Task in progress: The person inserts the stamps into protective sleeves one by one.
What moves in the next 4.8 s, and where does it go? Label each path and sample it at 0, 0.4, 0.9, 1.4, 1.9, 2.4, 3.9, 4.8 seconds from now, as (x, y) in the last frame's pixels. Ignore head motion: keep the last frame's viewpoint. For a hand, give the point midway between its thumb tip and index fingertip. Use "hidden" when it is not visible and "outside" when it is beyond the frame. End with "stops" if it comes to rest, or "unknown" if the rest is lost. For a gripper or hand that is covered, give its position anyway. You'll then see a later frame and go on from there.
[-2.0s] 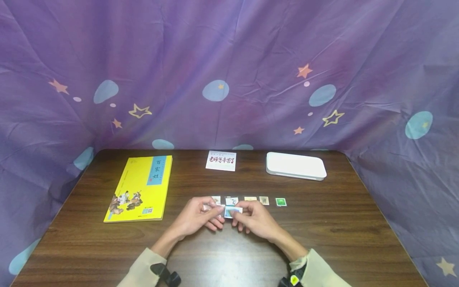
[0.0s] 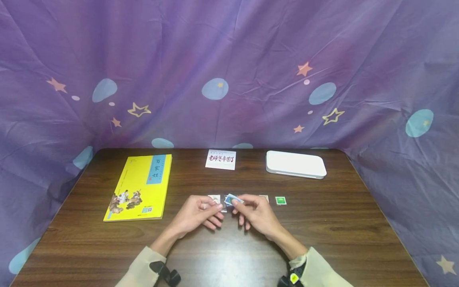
blue postage stamp: (234, 201) (233, 202) (233, 203) (233, 206) (233, 205) (233, 206) (232, 207) (231, 211)
right hand: (238, 201) (237, 203) (237, 204) (237, 207) (237, 206) (237, 207) (235, 210) (233, 214)

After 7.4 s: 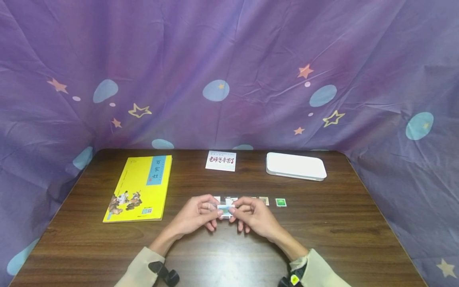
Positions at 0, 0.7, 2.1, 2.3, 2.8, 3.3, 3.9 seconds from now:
blue postage stamp: (225, 210) (222, 208) (220, 211) (220, 211) (223, 214) (192, 200) (191, 198)
clear plastic stamp sleeve: (220, 210) (220, 208) (220, 211) (219, 211) (223, 215) (191, 200) (190, 198)
left hand: (229, 209) (228, 208) (229, 210) (229, 210) (228, 212) (199, 195) (195, 194)
right hand: (237, 208) (237, 209) (236, 211) (235, 211) (234, 212) (207, 197) (204, 194)

